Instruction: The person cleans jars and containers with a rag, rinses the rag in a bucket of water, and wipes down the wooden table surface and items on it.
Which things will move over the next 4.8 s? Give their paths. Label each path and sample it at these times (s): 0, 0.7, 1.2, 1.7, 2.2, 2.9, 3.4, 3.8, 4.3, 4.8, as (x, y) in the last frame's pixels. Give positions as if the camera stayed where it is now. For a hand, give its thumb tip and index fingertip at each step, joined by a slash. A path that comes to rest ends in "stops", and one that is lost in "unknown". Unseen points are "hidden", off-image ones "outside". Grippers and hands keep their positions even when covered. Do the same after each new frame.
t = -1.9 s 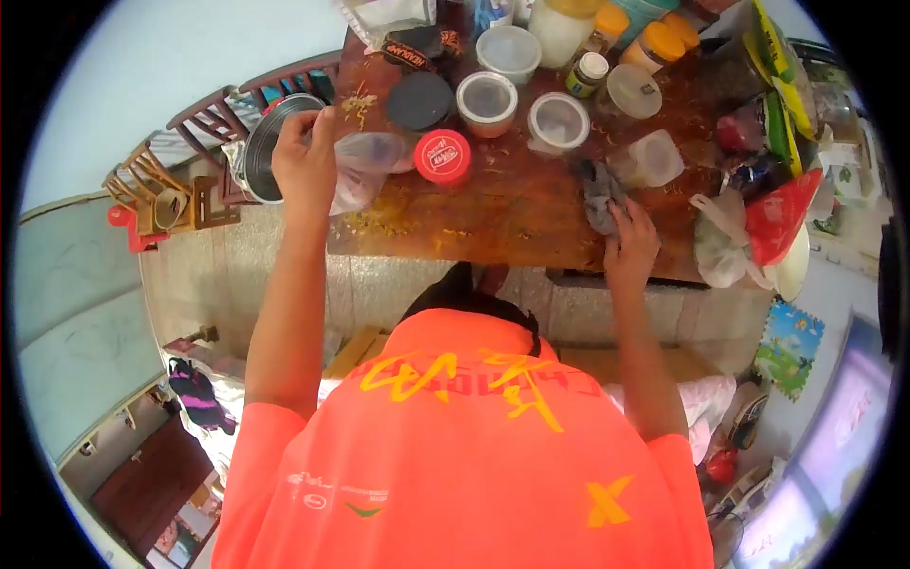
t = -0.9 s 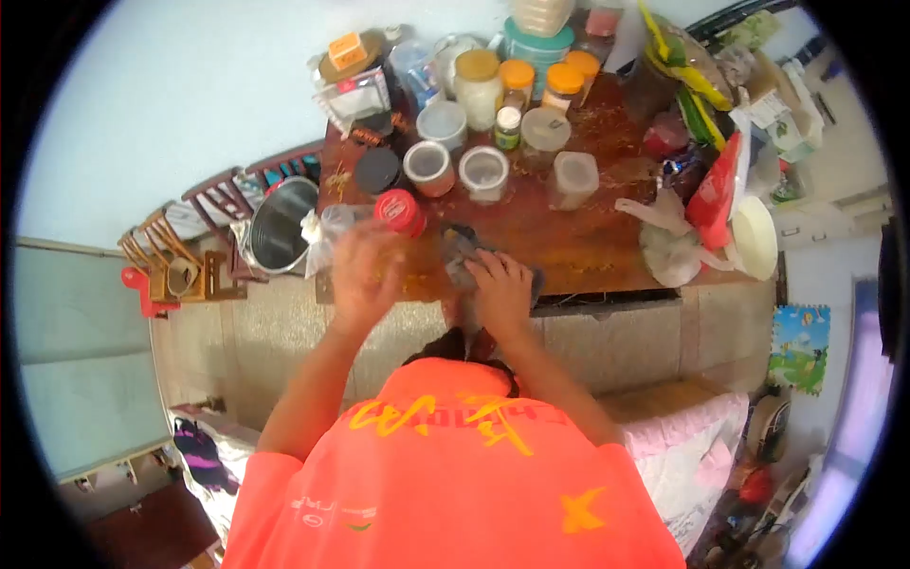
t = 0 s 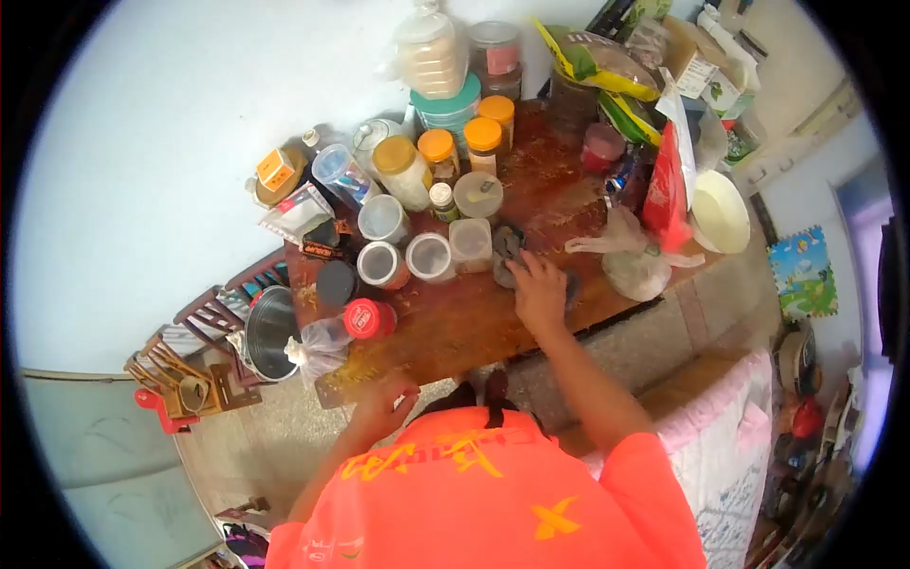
gray cleaning rag: (512, 256) (505, 307) (527, 365) (548, 363) (536, 361) (454, 330) (465, 337) (308, 418) (255, 372) (282, 335)
wooden table drawer: (603, 327) (603, 327) (603, 327) (580, 331) (542, 338) hidden hidden hidden hidden hidden
left hand: (414, 399)/(413, 394) (436, 397)/(435, 393) (451, 402)/(452, 397) (457, 377)/(447, 369) (457, 379)/(450, 369) (440, 392)/(434, 384) (372, 451)/(371, 445) (297, 448)/(300, 434) (218, 396)/(222, 395) (266, 372)/(270, 371)
right hand: (523, 285)/(513, 259) (529, 332)/(521, 309) (544, 386)/(545, 360) (559, 366)/(577, 348) (556, 356)/(564, 338) (443, 363)/(430, 341) (465, 370)/(447, 350) (286, 412)/(282, 407) (246, 350)/(248, 342) (294, 331)/(303, 315)

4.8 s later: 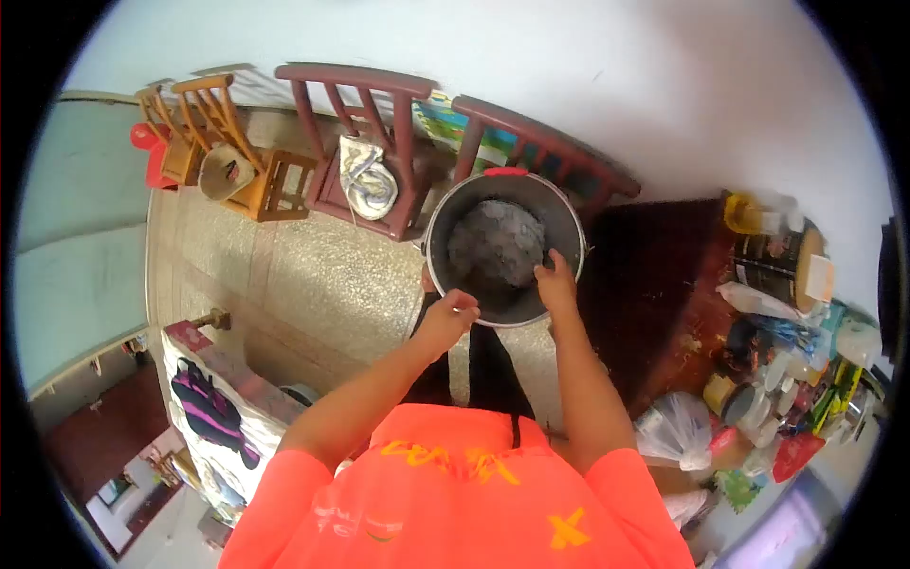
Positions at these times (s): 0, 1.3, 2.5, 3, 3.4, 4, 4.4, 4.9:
gray cleaning rag: (496, 243) (488, 254) (486, 257) (475, 254) (487, 240) (488, 258) (498, 265) (511, 269)
left hand: (477, 312)/(473, 305) (487, 234)/(489, 243) (483, 226)/(489, 241) (469, 246)/(481, 248) (479, 234)/(475, 239) (481, 235)/(493, 250) (490, 238)/(514, 261) (504, 254)/(527, 267)
right hand: (535, 267)/(551, 249) (456, 269)/(467, 273) (491, 256)/(486, 258) (470, 252)/(477, 256) (513, 231)/(520, 230) (485, 280)/(480, 279) (520, 243)/(510, 235) (517, 230)/(505, 214)

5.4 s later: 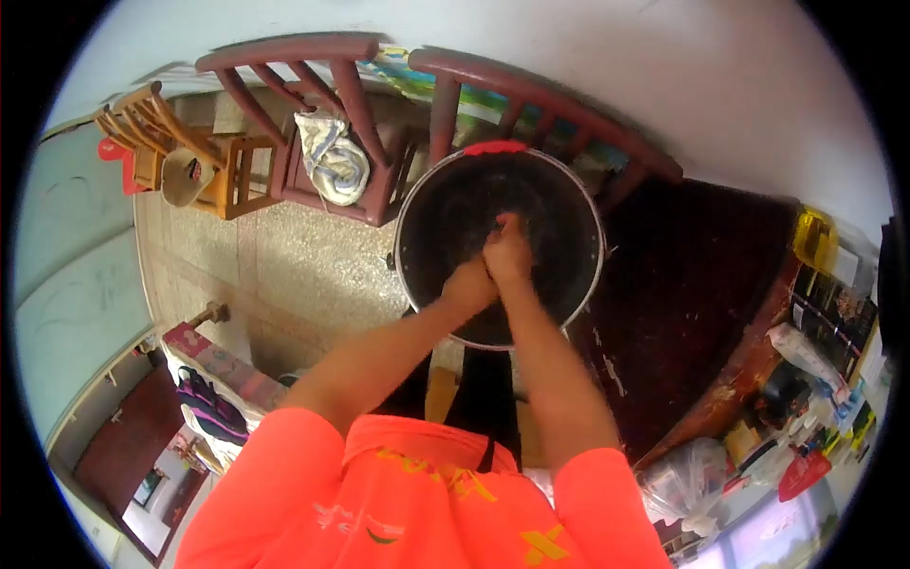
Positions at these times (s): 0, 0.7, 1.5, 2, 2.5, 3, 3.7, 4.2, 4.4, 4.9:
gray cleaning rag: (492, 259) (502, 329) (481, 252) (472, 263) (525, 338) (451, 386) (601, 397) (686, 273) (728, 201) (659, 342)
left hand: (507, 291)/(490, 274) (516, 319)/(527, 326) (496, 276)/(487, 256) (484, 277)/(463, 249) (469, 281)/(468, 259) (403, 297)/(482, 288) (595, 472)/(619, 444) (716, 336)/(728, 298) (768, 262)/(771, 226) (664, 416)/(685, 393)
right hand: (489, 230)/(497, 215) (494, 263)/(473, 239) (485, 231)/(484, 225) (504, 244)/(487, 245) (609, 373)/(603, 340) (459, 501)/(456, 475) (698, 436)/(711, 411) (716, 366)/(716, 342) stops

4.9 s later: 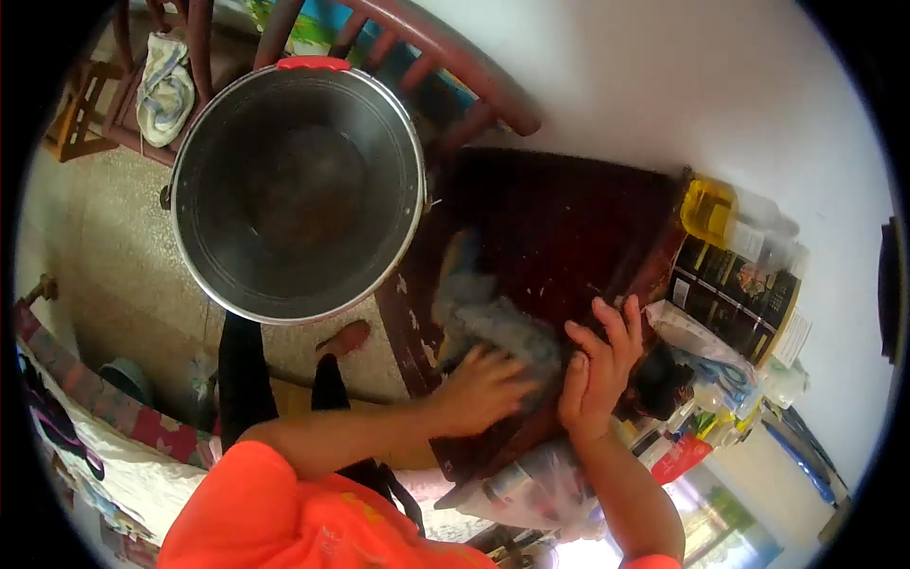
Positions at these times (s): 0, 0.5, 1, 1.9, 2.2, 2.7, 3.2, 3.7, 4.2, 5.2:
gray cleaning rag: (495, 324) (566, 218) (499, 359) (551, 269) (553, 180) (404, 350) (410, 308) (422, 297) (400, 359) (515, 181)
left hand: (510, 412)/(534, 384) (583, 310)/(602, 283) (526, 410)/(545, 372) (616, 333)/(630, 292) (601, 251)/(600, 210) (454, 377)/(448, 340) (458, 347)/(445, 316) (453, 343)/(442, 313) (460, 446)/(454, 393) (563, 222)/(550, 186)
right hand: (582, 352)/(574, 326) (582, 352)/(576, 324) (598, 358)/(597, 316) (628, 366)/(636, 319) (619, 362)/(624, 320) (617, 361)/(620, 320) (611, 357)/(620, 317) (614, 350)/(623, 312) (613, 350)/(625, 313) (608, 355)/(622, 326)

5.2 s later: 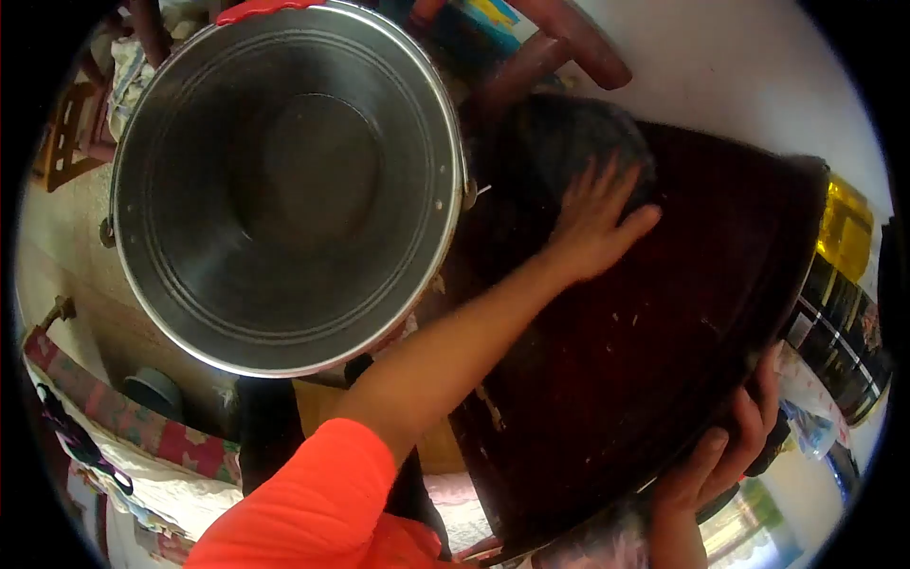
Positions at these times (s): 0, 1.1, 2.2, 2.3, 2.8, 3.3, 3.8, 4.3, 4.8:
gray cleaning rag: (583, 154) (496, 279) (526, 165) hidden hidden hidden hidden hidden (367, 355)
left hand: (653, 215)/(628, 161) (526, 330)/(531, 305) unknown
right hand: (723, 435)/(743, 389) (701, 427)/(721, 392) (525, 191)/(538, 159) (497, 201)/(507, 172) (509, 134)/(519, 125) (498, 125)/(500, 114) (435, 247)/(449, 227) (418, 310)/(436, 283) (371, 409)/(380, 390)

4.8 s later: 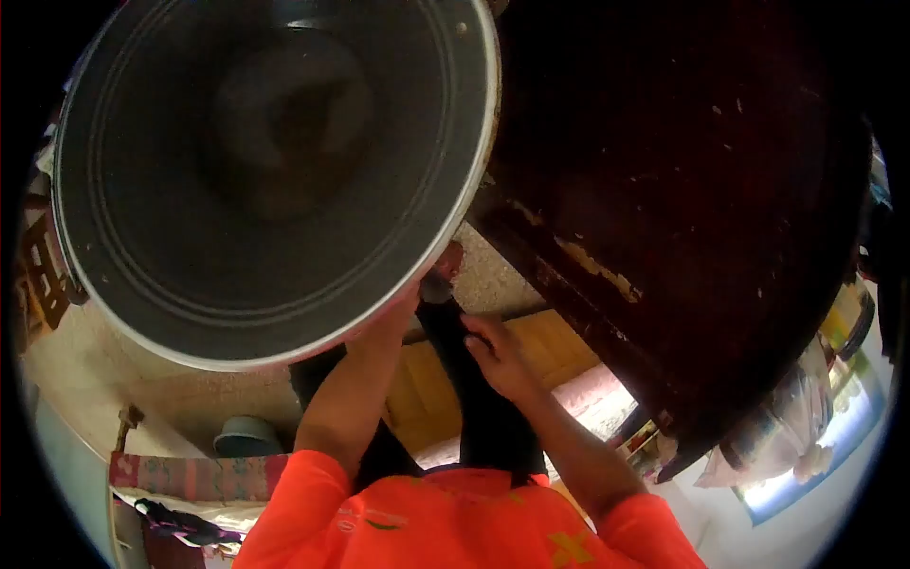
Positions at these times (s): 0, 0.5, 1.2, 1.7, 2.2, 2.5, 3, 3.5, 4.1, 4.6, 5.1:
gray cleaning rag: (438, 287) (487, 222) (763, 112) (634, 329) (578, 480) (644, 483) (627, 519) (752, 419) (734, 391) (740, 380) (758, 338)
knotted clear plastic bag with packets: (775, 427) (775, 427) (775, 427) (775, 427) (775, 427) (775, 427) (775, 427) (801, 397) (867, 300) (856, 316) (861, 318)
left hand: (423, 243)/(416, 222) (516, 282)/(511, 240) (763, 205)/(820, 158) (617, 442)/(662, 414) (577, 521)/(601, 462) (649, 500)/(659, 459) (631, 521)/(634, 503) (784, 439)/(836, 421) unknown
right hand: (468, 341)/(470, 315) (509, 359)/(504, 351) (537, 388)/(534, 379) (557, 387)/(551, 375) (546, 408)/(533, 399) (549, 406)/(536, 397) (650, 475)/(644, 444) (756, 422)/(769, 396) (745, 376)/(763, 358) (730, 395)/(753, 377) (760, 338)/(773, 320)

